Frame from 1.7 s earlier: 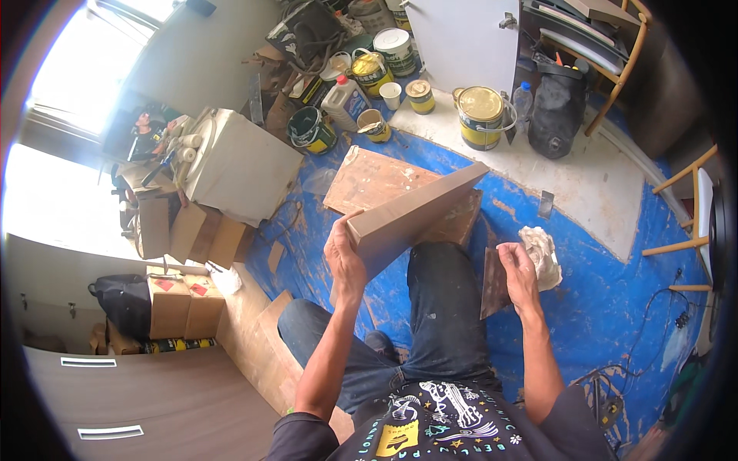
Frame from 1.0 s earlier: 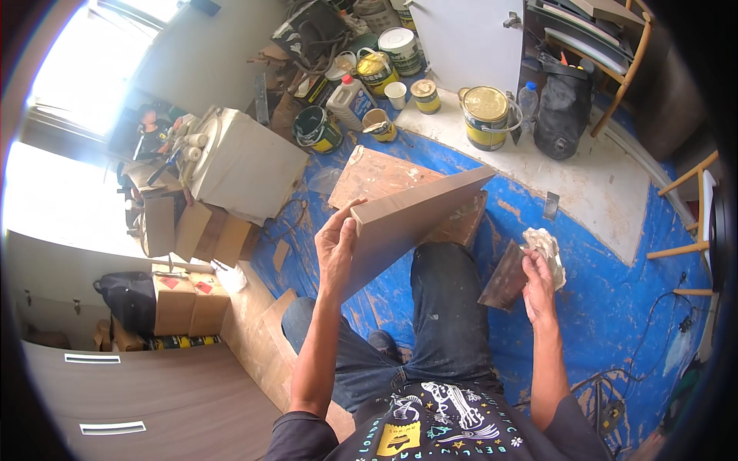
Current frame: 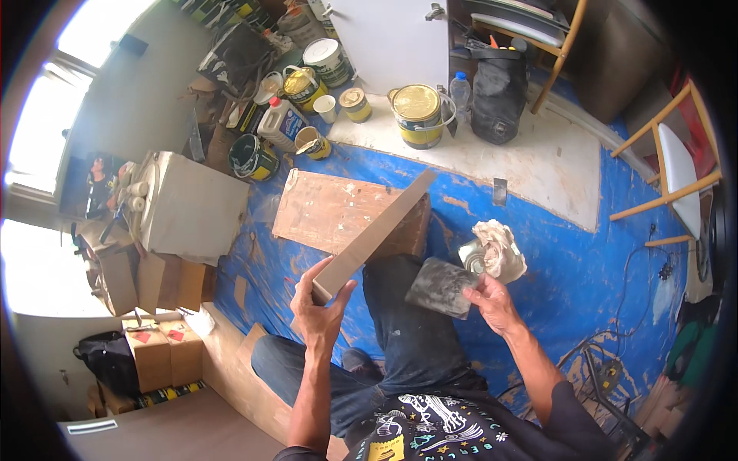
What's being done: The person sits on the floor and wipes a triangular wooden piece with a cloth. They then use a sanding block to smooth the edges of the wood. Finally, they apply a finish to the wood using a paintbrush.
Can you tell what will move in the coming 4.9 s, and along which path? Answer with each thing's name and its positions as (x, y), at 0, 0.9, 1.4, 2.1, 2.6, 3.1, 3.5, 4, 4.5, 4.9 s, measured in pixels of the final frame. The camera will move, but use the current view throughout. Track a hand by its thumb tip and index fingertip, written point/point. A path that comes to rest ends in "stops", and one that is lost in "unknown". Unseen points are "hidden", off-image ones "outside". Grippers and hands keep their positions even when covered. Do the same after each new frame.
dark gray sanding pad: (442, 288) (416, 213) (428, 186) (424, 179) (426, 179) (425, 177) (424, 176) (425, 177) (428, 176) (432, 175)
left hand: (351, 282)/(326, 261) (364, 292)/(338, 266) (362, 296)/(338, 268) (360, 297)/(334, 268) (359, 299)/(334, 270) (359, 298)/(333, 269) (356, 296)/(330, 268) (354, 293)/(328, 267) (358, 297)/(331, 270) (359, 297)/(331, 270)
right hand: (462, 295)/(465, 277) (433, 218)/(417, 207) (434, 190)/(427, 187) (432, 187)/(423, 182) (435, 189)/(427, 184) (434, 185)/(425, 184) (433, 184)/(424, 184) (433, 187)/(425, 181) (436, 187)/(428, 180) (439, 182)/(431, 177)

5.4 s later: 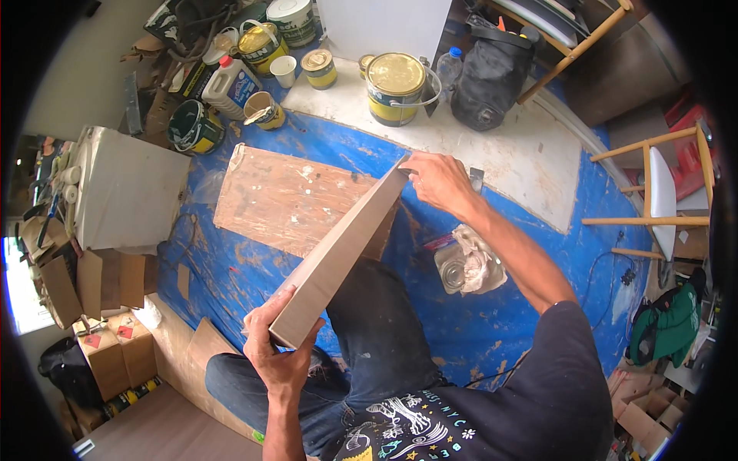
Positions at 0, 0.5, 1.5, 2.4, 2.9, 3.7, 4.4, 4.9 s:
triangular wooden board: (334, 250) (336, 248) (334, 252) (332, 254) (332, 252) (333, 250) (339, 251) (282, 215)
dark gray sanding pad: (406, 166) (402, 165) (408, 161) (408, 161) (409, 160) (412, 159) (414, 207) (506, 300)
left hand: (318, 321)/(286, 294) (316, 318)/(284, 290) (320, 323)/(287, 296) (321, 325)/(290, 300) (322, 324)/(288, 300) (319, 325)/(287, 300) (316, 320)/(288, 298) (245, 245)/(212, 220)
right hand: (414, 175)/(404, 167) (412, 176)/(401, 167) (417, 170)/(408, 163) (417, 168)/(408, 162) (416, 168)/(407, 162) (418, 168)/(408, 161) (411, 207)/(406, 194) (516, 286)/(514, 282)

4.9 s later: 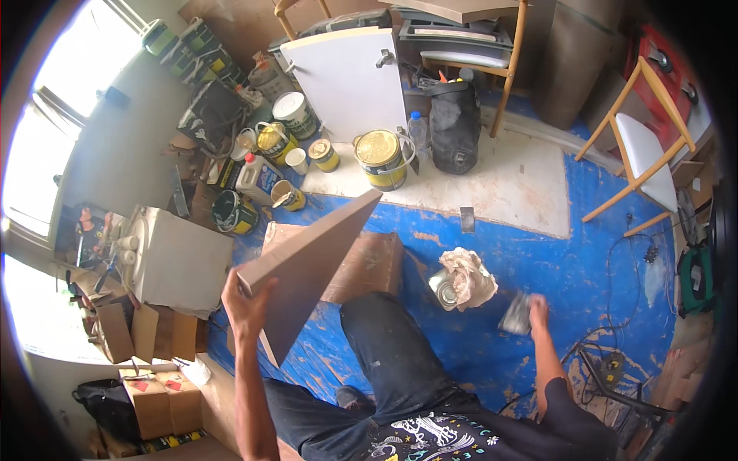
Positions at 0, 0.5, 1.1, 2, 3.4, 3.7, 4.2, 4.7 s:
triangular wooden board: (300, 259) (307, 247) (292, 260) (303, 284) (266, 263) (250, 277) (255, 271) (264, 266)
dark gray sanding pad: (518, 313) (471, 363) (473, 366) (465, 365) (392, 271) (369, 273) stops
small open yellow can with attached lid: (287, 196) (287, 196) (287, 196) (287, 196) (287, 196) (287, 196) (286, 197) (273, 135)
left hand: (277, 279)/(254, 265) (268, 280)/(254, 262) (278, 281)/(263, 263) (304, 324)/(295, 312) (290, 259)/(271, 244) (281, 269)/(264, 253) (276, 279)/(270, 260) (280, 282)/(270, 260)
right hand: (531, 301)/(529, 298) (477, 350)/(477, 345) (485, 350)/(487, 350) (482, 353)/(480, 350) (420, 253)/(416, 242) (367, 173)/(369, 170) (294, 196)/(302, 199) (310, 131)/(309, 131)

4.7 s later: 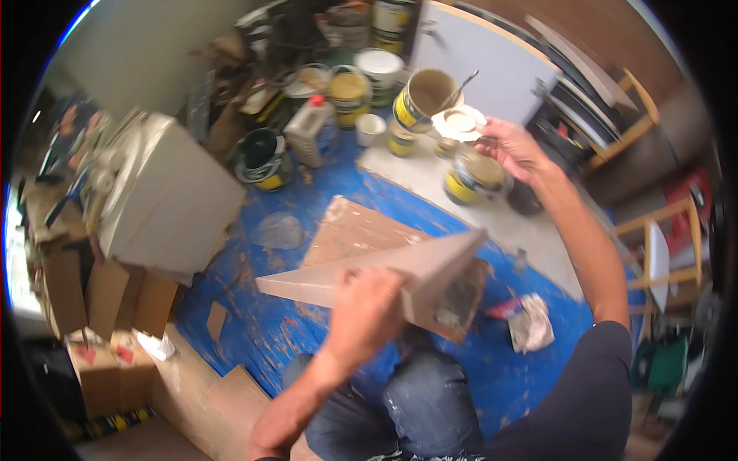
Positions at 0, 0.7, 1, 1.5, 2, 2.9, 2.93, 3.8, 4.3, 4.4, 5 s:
triangular wooden board: (381, 280) (423, 284) (420, 296) (416, 295) (418, 301) (412, 288) (411, 289) (410, 284) stops
small open yellow can with attached lid: (427, 100) (538, 401) (500, 402) (513, 409) stops
thin paintbrush: (460, 89) (460, 89) (460, 89) (460, 89) (460, 89) (529, 426) (529, 425) (545, 442) stops
left hand: (399, 307)/(405, 278) (354, 269)/(365, 236) (352, 272)/(371, 247) (349, 280)/(364, 249) (347, 288)/(363, 259) (338, 274)/(354, 246) (337, 274)/(353, 246) (334, 263)/(353, 234) (332, 262)/(348, 229) (332, 262)/(347, 230) (335, 265)/(350, 235)
right hand: (478, 126)/(469, 124) (525, 420)/(524, 416) (487, 420)/(486, 415) (470, 403)/(469, 395) (455, 362)/(454, 366) (512, 409)/(514, 411) (512, 408)/(513, 410) (521, 435)/(519, 436) (518, 436)/(518, 437) (517, 439)/(517, 439) (513, 444)/(514, 443)

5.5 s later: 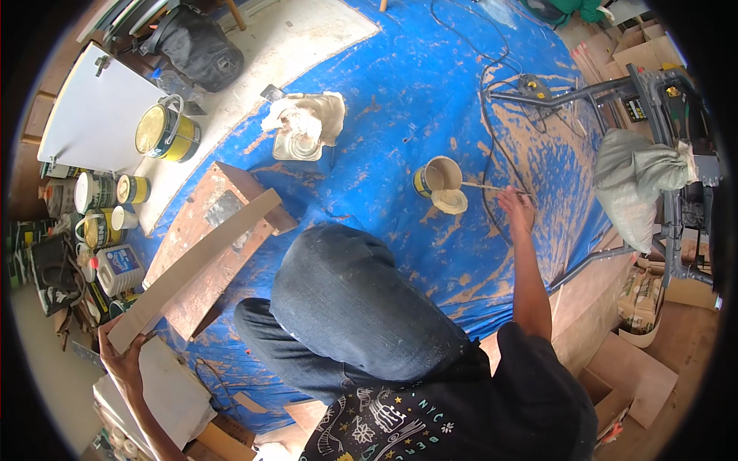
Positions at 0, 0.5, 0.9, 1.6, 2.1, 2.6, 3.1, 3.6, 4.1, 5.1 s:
triangular wooden board: (188, 266) (189, 264) (196, 279) (198, 290) stops
thin paintbrush: (489, 188) (491, 190) (440, 139) (318, 174) (326, 182) (288, 169) (276, 174) (271, 176) (271, 176) (261, 183)
left hand: (138, 336)/(119, 319) (139, 341)/(119, 322) (152, 355)/(132, 340) (141, 359)/(120, 339) (135, 360)/(117, 337) stops
right hand: (509, 187)/(508, 188) (511, 191)/(509, 190) (468, 137)/(469, 129) (332, 145)/(331, 131) (335, 160)/(333, 141) (289, 155)/(289, 143) (274, 165)/(272, 156) (269, 170)/(268, 157) (269, 171)/(267, 158) (258, 175)/(255, 163)

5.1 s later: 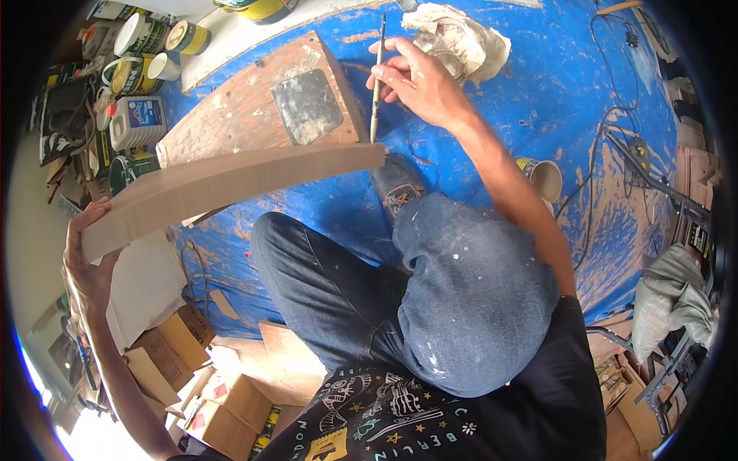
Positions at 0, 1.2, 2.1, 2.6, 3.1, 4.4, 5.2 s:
thin paintbrush: (377, 81) (379, 79) (373, 77) (378, 79) (374, 81) (369, 77) (354, 80)
right hand: (374, 69)/(373, 55) (376, 67)/(376, 56) (371, 67)/(373, 53) (374, 66)/(373, 55) (372, 69)/(373, 58) (366, 62)/(369, 50) (353, 62)/(355, 50)

